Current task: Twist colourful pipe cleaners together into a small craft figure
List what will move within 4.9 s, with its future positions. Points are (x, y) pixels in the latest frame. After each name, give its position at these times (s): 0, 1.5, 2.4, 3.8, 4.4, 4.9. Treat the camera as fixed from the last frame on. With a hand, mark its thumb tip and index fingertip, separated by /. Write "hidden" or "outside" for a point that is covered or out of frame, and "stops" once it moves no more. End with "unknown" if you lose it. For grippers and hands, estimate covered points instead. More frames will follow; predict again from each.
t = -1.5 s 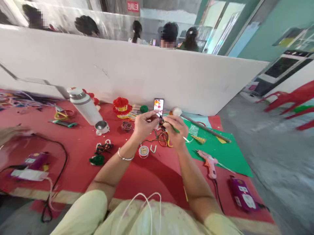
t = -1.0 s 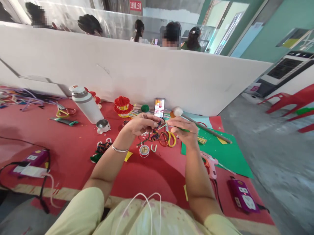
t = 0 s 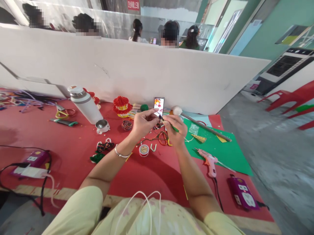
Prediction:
green-handled crochet hook: (174, 128) (173, 129) (178, 128) (171, 128) (179, 128) (180, 132)
dark multicoloured yarn craft piece: (160, 121) (158, 123) (159, 125) (160, 123) (157, 125) (156, 129)
left hand: (161, 121)/(161, 111) (157, 118)/(157, 114) (159, 123)/(159, 119) (164, 118)/(162, 115) (157, 123)/(157, 119) (154, 129)/(158, 127)
right hand: (163, 123)/(161, 119) (161, 126)/(158, 121) (164, 129)/(161, 124) (163, 125)/(163, 118) (168, 126)/(164, 123) (170, 132)/(165, 131)

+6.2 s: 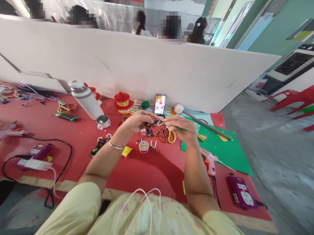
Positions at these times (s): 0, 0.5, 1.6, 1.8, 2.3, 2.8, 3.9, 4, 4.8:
green-handled crochet hook: (181, 128) (178, 124) (181, 120) (176, 109) (171, 102) (172, 103) stops
dark multicoloured yarn craft piece: (156, 123) (159, 123) (169, 127) (168, 120) (162, 118) (164, 120) stops
left hand: (154, 122)/(157, 119) (160, 123)/(163, 119) (172, 124)/(169, 124) (168, 114)/(166, 117) (165, 109)/(161, 114) (166, 110)/(162, 115) stops
right hand: (168, 129)/(165, 125) (175, 122)/(166, 122) (170, 118)/(169, 120) (172, 114)/(168, 115) (166, 116)/(166, 117) (168, 115)/(166, 116) stops

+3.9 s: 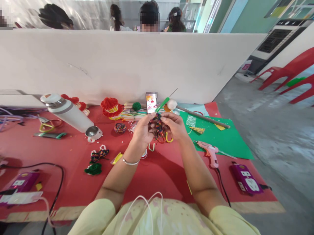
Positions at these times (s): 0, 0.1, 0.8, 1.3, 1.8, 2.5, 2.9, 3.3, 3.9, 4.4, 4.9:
green-handled crochet hook: (162, 104) (162, 104) (164, 105) (162, 104) (163, 105) (165, 105) (165, 105) (166, 105) (167, 106) (167, 106) (174, 120)
left hand: (157, 112)/(151, 118) (157, 113)/(152, 118) (158, 113)/(153, 118) (158, 112)/(152, 117) (158, 112)/(153, 117) (160, 114)/(155, 118) (159, 114)/(154, 118) (159, 114)/(156, 119) (160, 115)/(155, 120) (160, 114)/(155, 121) (164, 121)/(162, 126)

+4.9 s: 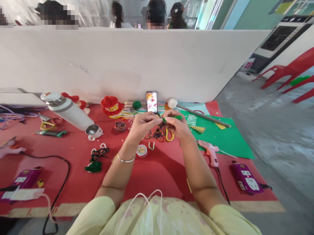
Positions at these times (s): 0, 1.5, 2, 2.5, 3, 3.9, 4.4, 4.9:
green-handled crochet hook: (174, 118) (174, 122) (173, 120) (177, 120) (177, 121) (168, 128) stops
dark multicoloured yarn craft piece: (161, 123) (157, 121) (158, 122) (157, 122) (156, 121) stops
left hand: (164, 120)/(161, 124) (154, 115)/(157, 110) (156, 119)/(156, 108) (154, 120)/(155, 108) (152, 118)/(153, 107) stops
right hand: (164, 117)/(165, 119) (161, 117)/(158, 122) (166, 114)/(163, 121) (167, 117)/(164, 122) (167, 116)/(162, 121) (160, 124)/(154, 117) stops

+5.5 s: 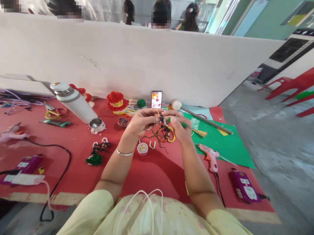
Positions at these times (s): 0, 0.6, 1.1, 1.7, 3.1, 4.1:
green-handled crochet hook: (179, 123) (171, 127) (178, 128) (184, 131) (183, 120) (187, 123)
dark multicoloured yarn craft piece: (162, 121) (161, 120) (158, 123) (155, 127) (170, 121) (163, 126)
left hand: (160, 119)/(162, 111) (163, 114)/(161, 110) (158, 120)/(159, 116) (154, 127)/(160, 124) (170, 119)/(168, 117) (168, 121)/(166, 119)
right hand: (170, 119)/(163, 119) (164, 122)/(163, 114) (167, 126)/(163, 119) (171, 130)/(166, 128) (179, 113)/(172, 110) (181, 120)/(174, 120)

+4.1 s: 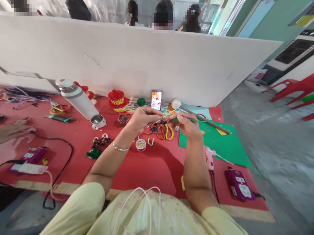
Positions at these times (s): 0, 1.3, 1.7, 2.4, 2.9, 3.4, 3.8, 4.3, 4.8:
green-handled crochet hook: (183, 120) (174, 122) (171, 122) (169, 122) (167, 123) (168, 124) (172, 127) (180, 125) (169, 124)
dark multicoloured yarn craft piece: (160, 122) (161, 118) (158, 117) (156, 116) (156, 117) (155, 117) (155, 120) (155, 121) (157, 117)
left hand: (164, 117)/(163, 115) (160, 114)/(159, 103) (160, 111)/(158, 106) (155, 112)/(155, 110) (156, 113)/(152, 96) (158, 112)/(151, 93) (154, 116)/(157, 102) (153, 121)/(159, 107) (159, 114)/(157, 96)
right hand: (177, 116)/(171, 117) (163, 116)/(159, 115) (162, 116)/(158, 112) (160, 116)/(156, 111) (159, 116)/(155, 112) (159, 117)/(156, 111) (159, 124)/(155, 119) (168, 121)/(162, 122) (161, 119)/(158, 112)

